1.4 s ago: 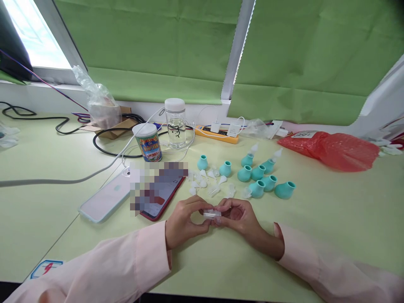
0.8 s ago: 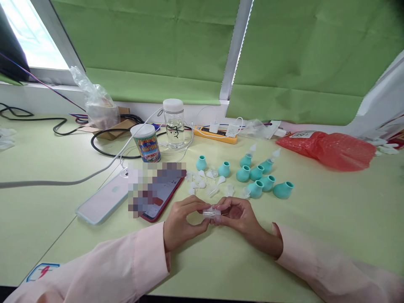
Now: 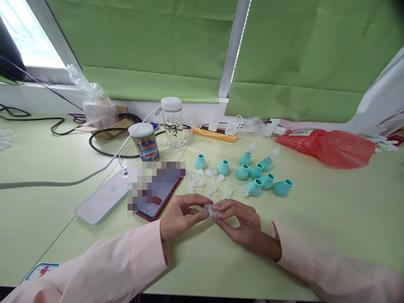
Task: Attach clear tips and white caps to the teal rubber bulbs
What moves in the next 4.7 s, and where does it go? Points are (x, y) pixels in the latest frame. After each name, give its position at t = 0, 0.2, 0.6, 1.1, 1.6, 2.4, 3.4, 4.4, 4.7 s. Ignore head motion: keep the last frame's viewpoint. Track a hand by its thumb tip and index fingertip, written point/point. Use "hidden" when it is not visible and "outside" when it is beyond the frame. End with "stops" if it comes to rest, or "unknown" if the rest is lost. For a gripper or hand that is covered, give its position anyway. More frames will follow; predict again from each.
clear plastic connector tip: (211, 210) (211, 211) (212, 212) (214, 214) (213, 209) (214, 211) (206, 204) (210, 207) (211, 210)
teal rubber bulb: (254, 189) (254, 189) (254, 189) (254, 189) (254, 189) (254, 189) (254, 187) (233, 202) (230, 205)
left hand: (210, 214)/(214, 204) (210, 215)/(214, 205) (210, 214)/(213, 205) (212, 220)/(216, 212) (210, 215)/(215, 203) (212, 215)/(213, 211) (207, 206)/(213, 196) (209, 212)/(211, 198) (209, 215)/(216, 206)
right hand: (217, 219)/(220, 223) (218, 219)/(220, 224) (218, 219)/(218, 224) (218, 219)/(216, 214) (215, 217)/(217, 210) (214, 220)/(213, 209) (260, 187)/(258, 181) (229, 208)/(226, 202) (228, 209)/(223, 204)

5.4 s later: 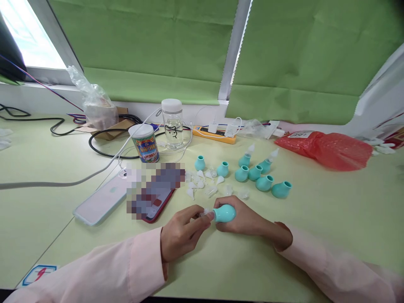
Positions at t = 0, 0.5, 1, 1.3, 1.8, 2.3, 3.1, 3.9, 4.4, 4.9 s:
clear plastic connector tip: (208, 215) (201, 205) (193, 197) (204, 208) (207, 213) (208, 218) (216, 224) (235, 154) stops
teal rubber bulb: (225, 214) (218, 220) (192, 221) (192, 218) (192, 221) (194, 224) (199, 230) (232, 163) stops
white pointed cap: (226, 197) (226, 197) (226, 197) (225, 198) (217, 208) (218, 215) (226, 220) (238, 148) stops
clear plastic connector tip: (212, 192) (212, 192) (212, 192) (212, 192) (212, 192) (212, 192) (212, 192) (212, 192) (211, 192) (205, 212)
left hand: (206, 224)/(219, 218) (210, 213)/(211, 199) (198, 199)/(203, 201) (209, 214)/(207, 212) (213, 220)/(217, 211) (215, 223)/(219, 221) (210, 240)/(217, 208) (201, 209)/(210, 211) (200, 206)/(207, 209) (207, 213)/(206, 207)
right hand: (222, 226)/(220, 221) (209, 237)/(208, 214) (225, 198)/(221, 186) (226, 201)/(225, 205) (224, 214)/(218, 206) (223, 221)/(215, 214) (235, 228)/(229, 222) (234, 144)/(241, 151) (217, 193)/(211, 190) (209, 218)/(204, 210)

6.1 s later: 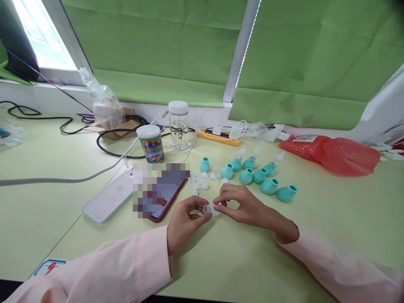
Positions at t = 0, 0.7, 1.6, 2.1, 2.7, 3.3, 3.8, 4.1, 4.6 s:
clear plastic connector tip: (211, 209) (211, 208) (209, 209) (214, 207) (216, 214) (216, 212) (244, 172) (251, 175) (249, 177)
right hand: (216, 206)/(213, 207) (219, 208)/(217, 208) (217, 213)/(210, 207) (213, 209)/(213, 219) (214, 219)/(215, 225) (212, 208)/(216, 226) (239, 175)/(239, 174) (244, 178)/(247, 177) (245, 180)/(245, 177)

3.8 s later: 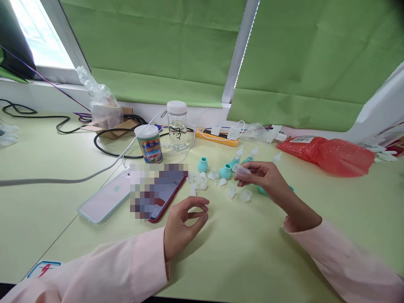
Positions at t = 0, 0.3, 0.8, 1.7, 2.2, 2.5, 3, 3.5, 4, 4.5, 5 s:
clear plastic connector tip: (241, 172) (249, 175) (247, 177) (227, 189) (223, 199) (222, 207) (220, 210) (220, 211) (218, 213) (213, 209) (213, 211)
teal rubber bulb: (244, 177) (244, 177) (248, 176) (200, 212) (201, 213) (200, 214) (200, 214) (200, 217) (200, 220) (197, 217) (196, 217)
left hand: (207, 215)/(209, 205) (205, 214)/(210, 209) (206, 214)/(210, 211) (214, 215)/(211, 210) (215, 216)/(211, 209) (216, 219)/(211, 214) (218, 221)/(212, 215) (215, 223)/(212, 212) (214, 223)/(212, 213) (211, 219)/(210, 211) (215, 217)/(210, 217)
right hand: (237, 175)/(237, 175) (242, 178)/(245, 177) (243, 181)/(243, 177) (224, 194)/(221, 192) (221, 204)/(217, 199) (223, 216)/(215, 204) (222, 218)/(212, 208) (218, 220)/(211, 212) (216, 223)/(210, 217) (248, 197)/(242, 183) (226, 189)/(223, 185)

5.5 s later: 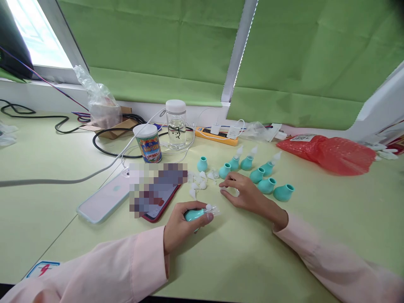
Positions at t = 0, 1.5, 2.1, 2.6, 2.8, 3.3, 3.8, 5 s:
clear plastic connector tip: (212, 210) (205, 208) (205, 209) (255, 161) (246, 167) stops
teal rubber bulb: (195, 215) (191, 217) (191, 220) (248, 172) (241, 174) stops
white pointed cap: (223, 187) (213, 207) (216, 203) (258, 155) (249, 162) stops
left hand: (214, 215)/(212, 216) (209, 213)/(210, 217) (210, 211)/(209, 222) (207, 216)/(216, 215) (206, 217)/(217, 218) (206, 219)/(212, 226) (203, 221)/(211, 225) (202, 218)/(209, 219)
right hand: (223, 190)/(220, 190) (217, 208)/(217, 211) (212, 211)/(210, 206) (259, 151)/(262, 157) (249, 158)/(252, 162) (219, 187)/(215, 184) (199, 189)/(198, 173) (202, 184)/(204, 179)

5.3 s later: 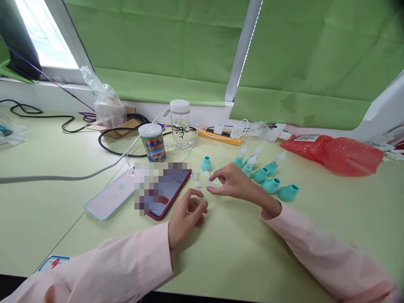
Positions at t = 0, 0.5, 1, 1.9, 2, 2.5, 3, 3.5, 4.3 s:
clear plastic connector tip: (199, 198) (206, 204) (206, 203) (209, 210) (209, 210) (210, 212) (209, 205) stops
left hand: (207, 202)/(205, 198) (207, 201)/(201, 196) (211, 206)/(207, 199) (215, 214)/(210, 204) (215, 214)/(211, 204) (216, 216)/(213, 207) (214, 209)/(211, 201) (214, 210)/(209, 200) (210, 204)/(205, 197)
right hand: (209, 187)/(210, 183) (207, 188)/(201, 186) (203, 186)/(206, 189) (218, 210)/(215, 215) (217, 209)/(215, 214) (223, 213)/(214, 218) (211, 201)/(209, 202) (210, 206)/(207, 202) (211, 212)/(202, 192)

